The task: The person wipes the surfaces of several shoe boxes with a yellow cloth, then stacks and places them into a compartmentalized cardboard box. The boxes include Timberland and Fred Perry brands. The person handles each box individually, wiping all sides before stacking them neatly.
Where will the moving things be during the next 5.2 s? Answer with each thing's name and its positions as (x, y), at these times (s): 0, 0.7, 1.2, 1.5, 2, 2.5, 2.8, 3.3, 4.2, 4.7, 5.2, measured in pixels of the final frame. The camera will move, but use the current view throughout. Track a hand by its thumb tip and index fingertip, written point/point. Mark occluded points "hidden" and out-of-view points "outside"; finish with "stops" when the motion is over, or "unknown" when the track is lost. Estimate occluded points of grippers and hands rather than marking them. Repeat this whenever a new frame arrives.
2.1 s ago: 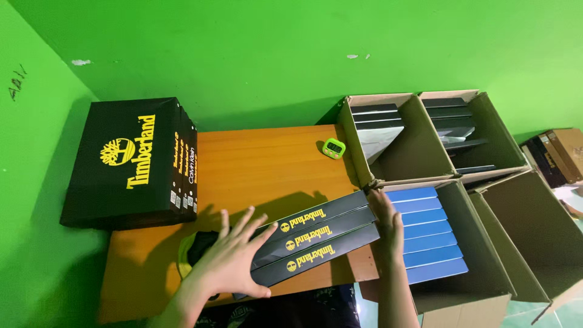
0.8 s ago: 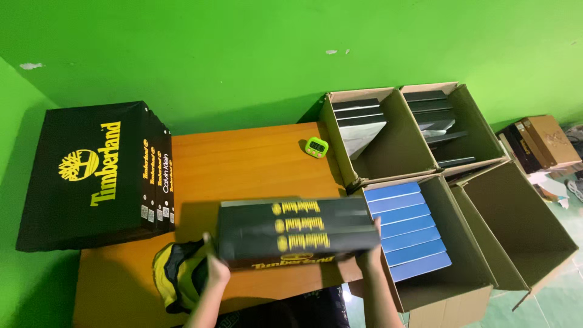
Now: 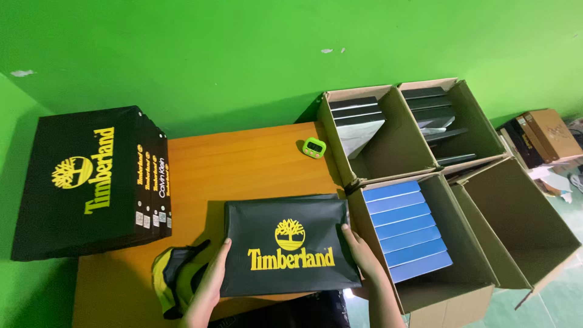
pair of black Timberland boxes: (288, 248) (384, 199) (411, 158) (394, 146) (368, 130) stops
black Timberland box: (284, 199) (284, 199) (284, 199) (284, 199) (284, 199) (314, 194) (297, 228) (356, 201) (382, 144) (373, 148) (379, 150)
black Timberland box: (155, 180) (155, 180) (155, 180) (155, 180) (155, 180) (155, 180) (155, 180) (155, 180) (155, 180) (155, 180) (171, 187)
left hand: (227, 243)/(233, 244) (308, 201)/(289, 172) (393, 199)/(397, 170) (363, 167)/(363, 140) (354, 149)/(351, 137) (263, 215)/(248, 202) (251, 253)/(228, 237) (253, 225)/(244, 211) (355, 162)/(356, 146) (349, 163)/(344, 147) (173, 254)/(168, 251)
right hand: (345, 227)/(341, 232) (436, 233)/(427, 223) (427, 175)/(441, 173) (383, 150)/(392, 151) (351, 152)/(344, 152) (354, 202)/(353, 191) (336, 237)/(350, 226) (425, 222)/(432, 207) (376, 149)/(390, 155) (363, 148)/(360, 150) (244, 125)/(244, 122)

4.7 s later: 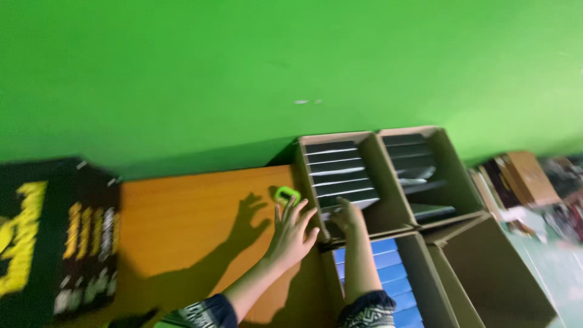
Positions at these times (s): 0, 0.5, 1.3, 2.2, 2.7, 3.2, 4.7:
pair of black Timberland boxes: (36, 237) (36, 237) (73, 250) outside outside outside (414, 199)
black Timberland box: (97, 237) (113, 245) (140, 259) (252, 292) (246, 261) stops
left hand: (316, 230)/(312, 211) outside/(92, 324) outside/(57, 319) outside/(171, 314) (177, 314)/(186, 306) (184, 319)/(180, 305) (376, 225)/(366, 188)
right hand: (338, 198)/(336, 198) (198, 180)/(201, 172) (152, 176)/(157, 181) outside/(316, 311) (306, 302)/(314, 299) (318, 315)/(315, 307) (413, 212)/(463, 205)

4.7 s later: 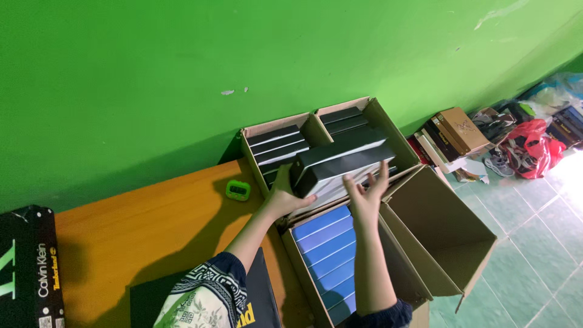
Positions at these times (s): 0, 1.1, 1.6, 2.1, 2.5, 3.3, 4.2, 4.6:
pair of black Timberland boxes: (342, 167) (298, 196) (298, 196) (298, 196) (298, 196) (298, 196) hidden hidden
black Timberland box: (251, 296) (198, 293) (350, 163) (326, 147) (314, 145) (304, 157) hidden hidden
stacked Calvin Klein and Timberland boxes: (27, 272) (27, 272) (27, 272) (27, 272) (27, 272) (36, 284) (276, 164) (313, 161)
left hand: (316, 200)/(301, 167) (173, 279)/(148, 279) (256, 229)/(247, 213) (308, 231)/(293, 223) (257, 233)/(251, 219) outside (244, 222)/(221, 210) (307, 194)/(287, 190)
right hand: (345, 179)/(386, 162) (254, 297)/(260, 282) (364, 218)/(390, 208) (340, 157)/(355, 139) (320, 156)/(325, 151) (75, 297)/(86, 289) (316, 206)/(320, 192) (363, 178)/(357, 174)

